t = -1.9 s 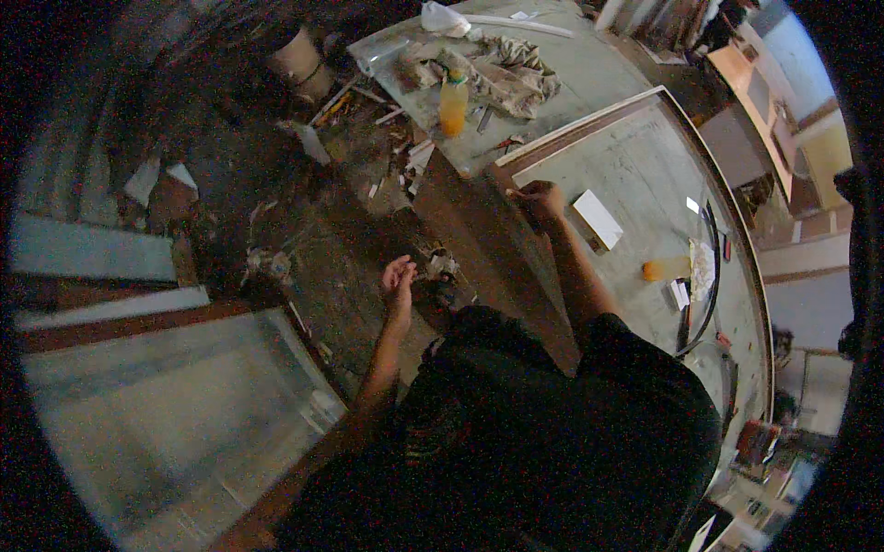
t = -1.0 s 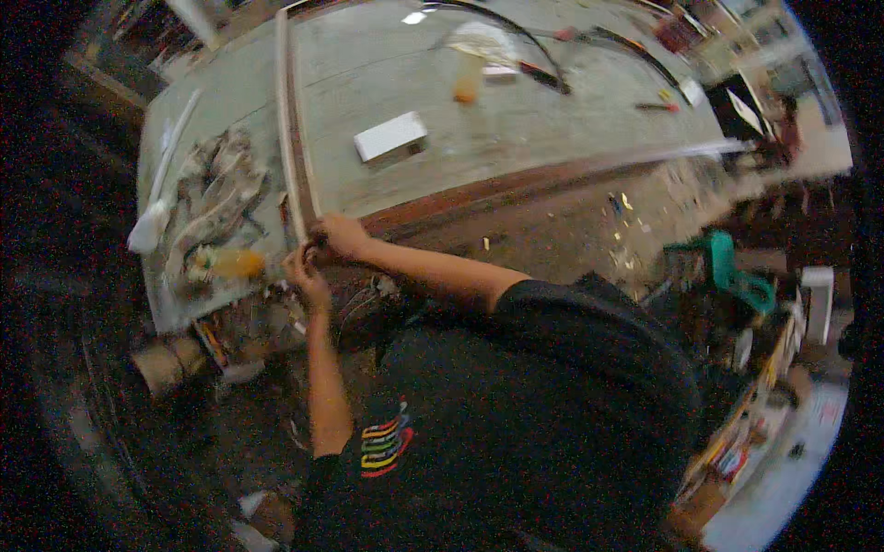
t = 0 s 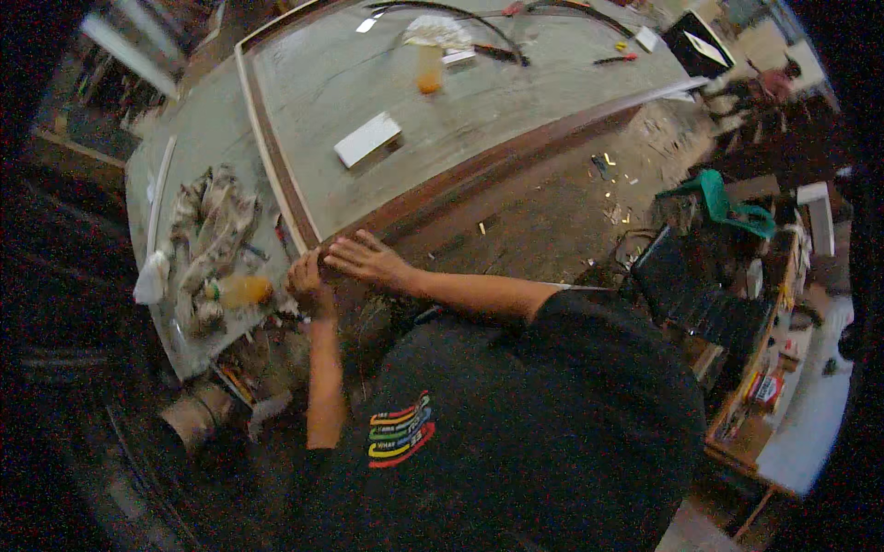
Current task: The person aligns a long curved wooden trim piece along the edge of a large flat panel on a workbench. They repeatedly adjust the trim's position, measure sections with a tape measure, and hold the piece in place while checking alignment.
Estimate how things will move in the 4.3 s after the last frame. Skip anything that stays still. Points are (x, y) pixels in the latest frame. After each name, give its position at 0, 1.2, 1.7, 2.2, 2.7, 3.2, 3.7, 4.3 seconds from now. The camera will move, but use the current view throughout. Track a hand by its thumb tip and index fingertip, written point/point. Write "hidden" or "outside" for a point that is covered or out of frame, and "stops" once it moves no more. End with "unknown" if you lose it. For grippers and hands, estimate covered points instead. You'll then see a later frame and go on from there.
long brown wooden trim strip: (511, 159) (558, 139) (558, 142) (544, 149) (502, 163) (483, 172) (480, 180) (519, 156)
left hand: (322, 261)/(314, 249) (360, 242)/(352, 238) (355, 250)/(351, 246) (351, 261)/(350, 241) (365, 249)/(363, 238) (326, 252)/(302, 265) (312, 261)/(308, 260) (299, 302)/(297, 302)
right hand: (354, 272)/(330, 256) (448, 216)/(443, 183) (473, 192)/(469, 185) (452, 217)/(441, 191) (396, 244)/(373, 223) (366, 231)/(377, 218) (329, 256)/(337, 241) (337, 278)/(342, 268)

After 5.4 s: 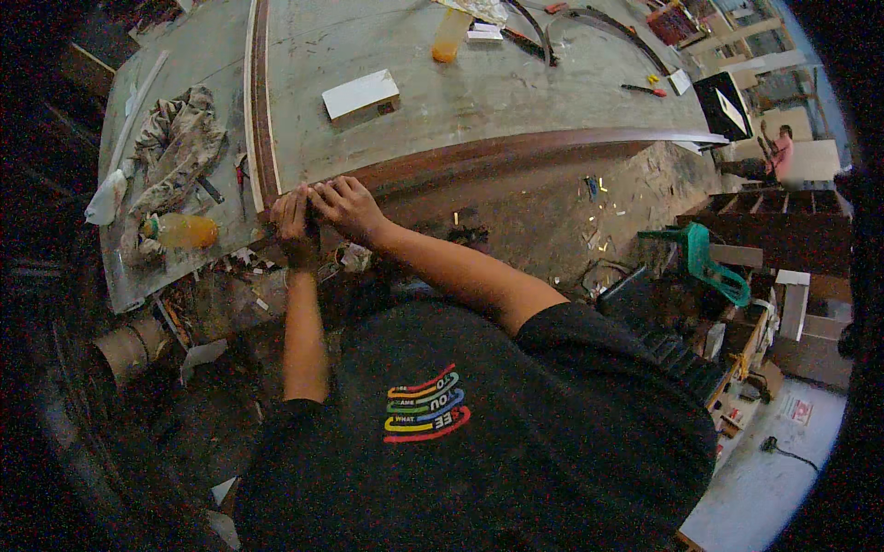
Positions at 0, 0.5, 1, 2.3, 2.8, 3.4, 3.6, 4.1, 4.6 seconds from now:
long brown wooden trim strip: (504, 149) (497, 152) (507, 148) (540, 145) (555, 142) (555, 142) (565, 141) (559, 140) (568, 143)
left hand: (309, 204)/(304, 185) (300, 210)/(302, 185) (322, 208)/(305, 189) (407, 188)/(405, 166) (453, 174)/(449, 157) (489, 168)/(487, 148) (511, 163)/(512, 142) (538, 158)/(537, 136) (578, 155)/(582, 137)
right hand: (325, 209)/(310, 188) (364, 209)/(343, 189) (438, 183)/(426, 166) (546, 169)/(539, 147) (578, 160)/(574, 140) (610, 158)/(609, 138) (618, 156)/(616, 138) (615, 153)/(613, 135) (632, 155)/(631, 139)

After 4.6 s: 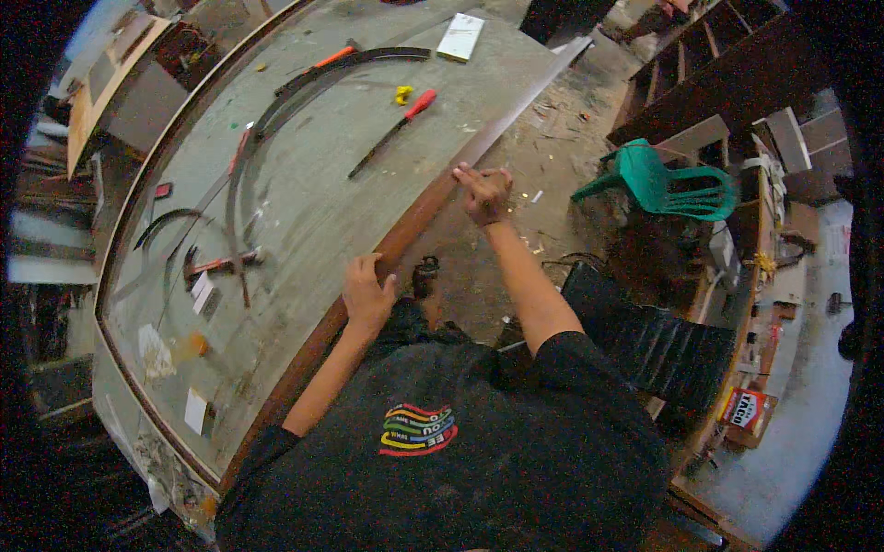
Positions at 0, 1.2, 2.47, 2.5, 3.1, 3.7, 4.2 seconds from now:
long brown wooden trim strip: (373, 269) (368, 282) (355, 295) (355, 296) (351, 301) (348, 317) (351, 305)
left hand: (389, 278)/(378, 256) (364, 305)/(356, 288) (345, 320)/(341, 305) (345, 320)/(341, 305) (357, 330)/(345, 317) (371, 249)/(371, 257) (388, 227)/(376, 237)
right hand: (472, 186)/(456, 172) (389, 274)/(367, 267) (382, 273)/(369, 268) (381, 272)/(369, 268) (418, 262)/(393, 262) (432, 229)/(418, 214) (431, 231)/(409, 211)

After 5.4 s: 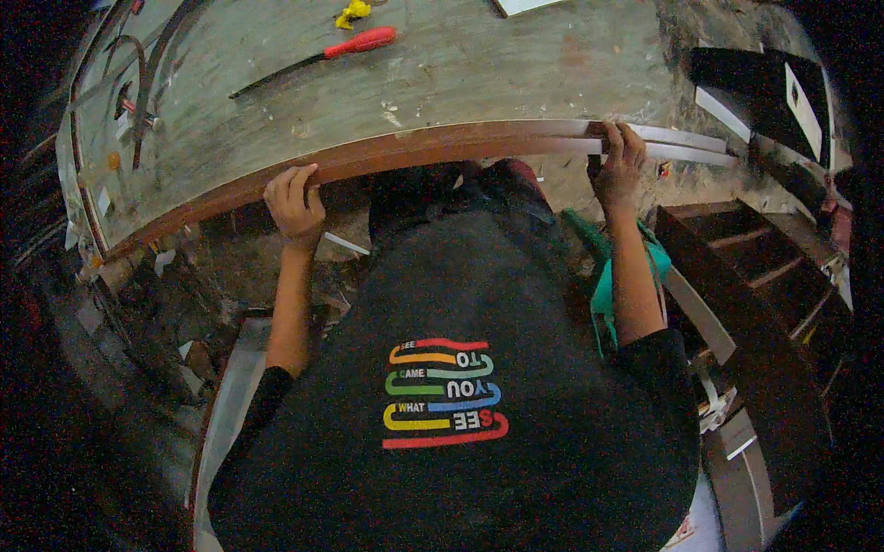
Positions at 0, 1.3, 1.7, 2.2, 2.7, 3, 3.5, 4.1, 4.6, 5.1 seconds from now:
long brown wooden trim strip: (283, 181) (368, 158) (331, 160) (334, 163) (300, 173) (280, 179) (285, 175) (365, 180) (361, 180) (366, 174)
small crumpled yellow rag: (354, 14) (354, 14) (354, 14) (354, 14) (354, 14) (354, 14) (397, 42) (509, 156) (665, 143) (713, 139)
left hand: (318, 182)/(313, 165) (437, 155)/(437, 140) (455, 151)/(452, 137) (461, 152)/(456, 137) (461, 153)/(459, 135) (411, 159)/(401, 142) (389, 152)/(384, 147) (414, 159)/(417, 156) stops
right hand: (596, 147)/(609, 123) (709, 134)/(712, 130) (724, 131)/(719, 152) (593, 139)/(600, 133) (511, 137)/(524, 130) (417, 95)/(422, 76) (409, 56)/(401, 41) (521, 174)/(519, 158) (662, 151)/(668, 152) (709, 144)/(713, 148)

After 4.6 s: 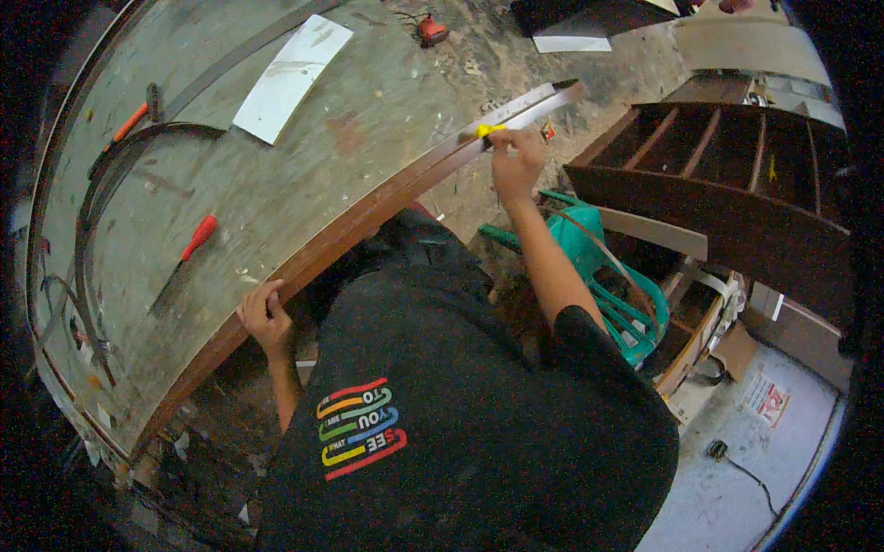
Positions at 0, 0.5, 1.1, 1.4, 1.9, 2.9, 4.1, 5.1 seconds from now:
long brown wooden trim strip: (246, 323) (247, 316) (247, 316) (232, 334) (209, 355) (208, 357) (207, 354) (228, 343)
small crumpled yellow rag: (488, 131) (549, 87) (556, 86) (514, 126) (411, 209) (333, 219) (266, 277) (353, 145)
left hand: (272, 289)/(276, 283) (272, 287)/(275, 280) (274, 286)/(275, 279) (263, 308)/(254, 304) (254, 319)/(240, 321) (254, 317)/(244, 316) (249, 314)/(240, 313) (282, 280)/(268, 270)
right hand: (493, 139)/(498, 135) (549, 93)/(557, 94) (557, 90)/(563, 90) (523, 133)/(522, 126) (423, 204)/(412, 198) (354, 214)/(337, 218) (285, 259)/(271, 263) (353, 151)/(361, 138)

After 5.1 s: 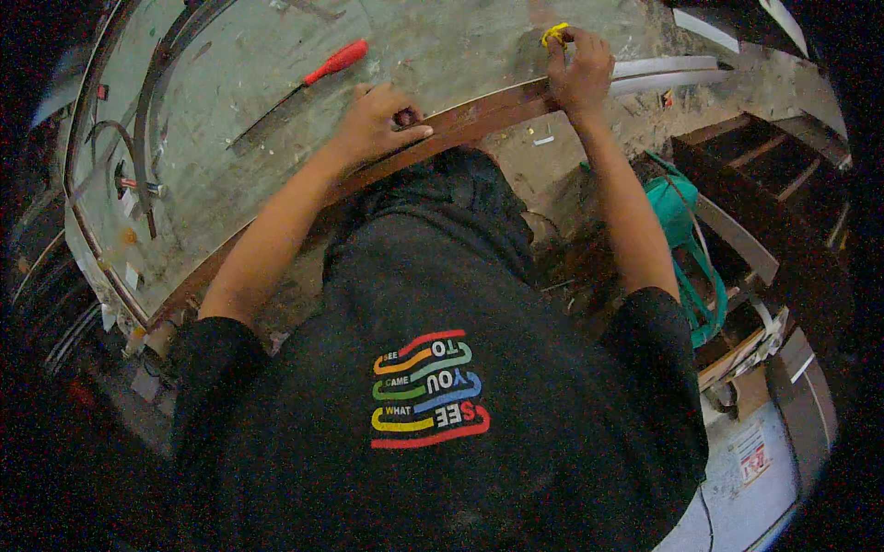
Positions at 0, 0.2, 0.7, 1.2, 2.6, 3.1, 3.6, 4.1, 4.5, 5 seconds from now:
long brown wooden trim strip: (331, 190) (337, 189) (339, 182) (354, 179) (355, 170) (360, 174) (365, 164) stops
left hand: (428, 135)/(413, 122) (434, 133)/(416, 119) (477, 113)/(452, 96) (464, 123)/(438, 102) (462, 122)/(449, 104) (464, 124)/(451, 113) (466, 122)/(453, 109) stops

